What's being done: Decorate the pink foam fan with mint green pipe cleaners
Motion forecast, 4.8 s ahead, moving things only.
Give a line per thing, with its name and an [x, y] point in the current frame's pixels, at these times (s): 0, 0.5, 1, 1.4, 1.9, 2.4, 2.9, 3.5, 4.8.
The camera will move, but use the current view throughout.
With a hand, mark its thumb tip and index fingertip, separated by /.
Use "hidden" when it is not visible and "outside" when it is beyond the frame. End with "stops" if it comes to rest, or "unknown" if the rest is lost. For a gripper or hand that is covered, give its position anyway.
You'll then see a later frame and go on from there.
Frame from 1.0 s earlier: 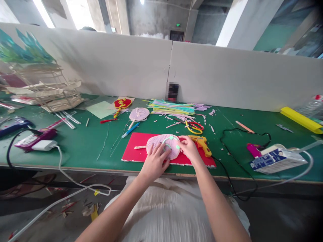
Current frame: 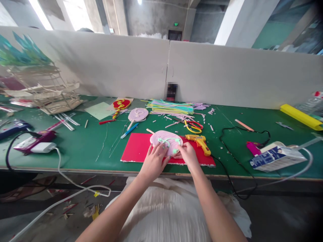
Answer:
left hand: [169, 157]/[169, 148] [162, 151]/[165, 148] [158, 150]/[161, 149] stops
right hand: [177, 145]/[181, 146] [175, 142]/[179, 150] [180, 140]/[179, 147] [182, 139]/[177, 143] [182, 139]/[177, 144] [181, 139]/[178, 145] [178, 143]/[175, 144] stops

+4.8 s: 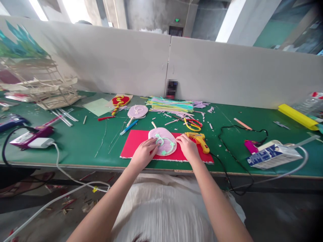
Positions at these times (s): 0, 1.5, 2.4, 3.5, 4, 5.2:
right hand: [177, 140]/[176, 141] [205, 124]/[206, 128] [177, 139]/[175, 141] [177, 139]/[175, 141] [178, 139]/[176, 142] [198, 138]/[204, 139]

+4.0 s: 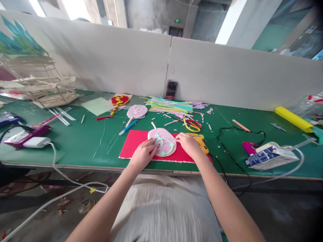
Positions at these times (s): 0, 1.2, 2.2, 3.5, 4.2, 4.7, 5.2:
yellow hot glue gun: [199, 141] [200, 137] [180, 136] [180, 136] [182, 137] [193, 137] [195, 139]
left hand: [157, 148]/[160, 147] [156, 148]/[159, 141] [159, 144]/[162, 139] stops
right hand: [178, 140]/[176, 143] [198, 139]/[204, 141] [183, 143]/[185, 138] [186, 143]/[184, 139] [186, 144]/[186, 139] [191, 142]/[197, 140] [171, 146]/[165, 142]

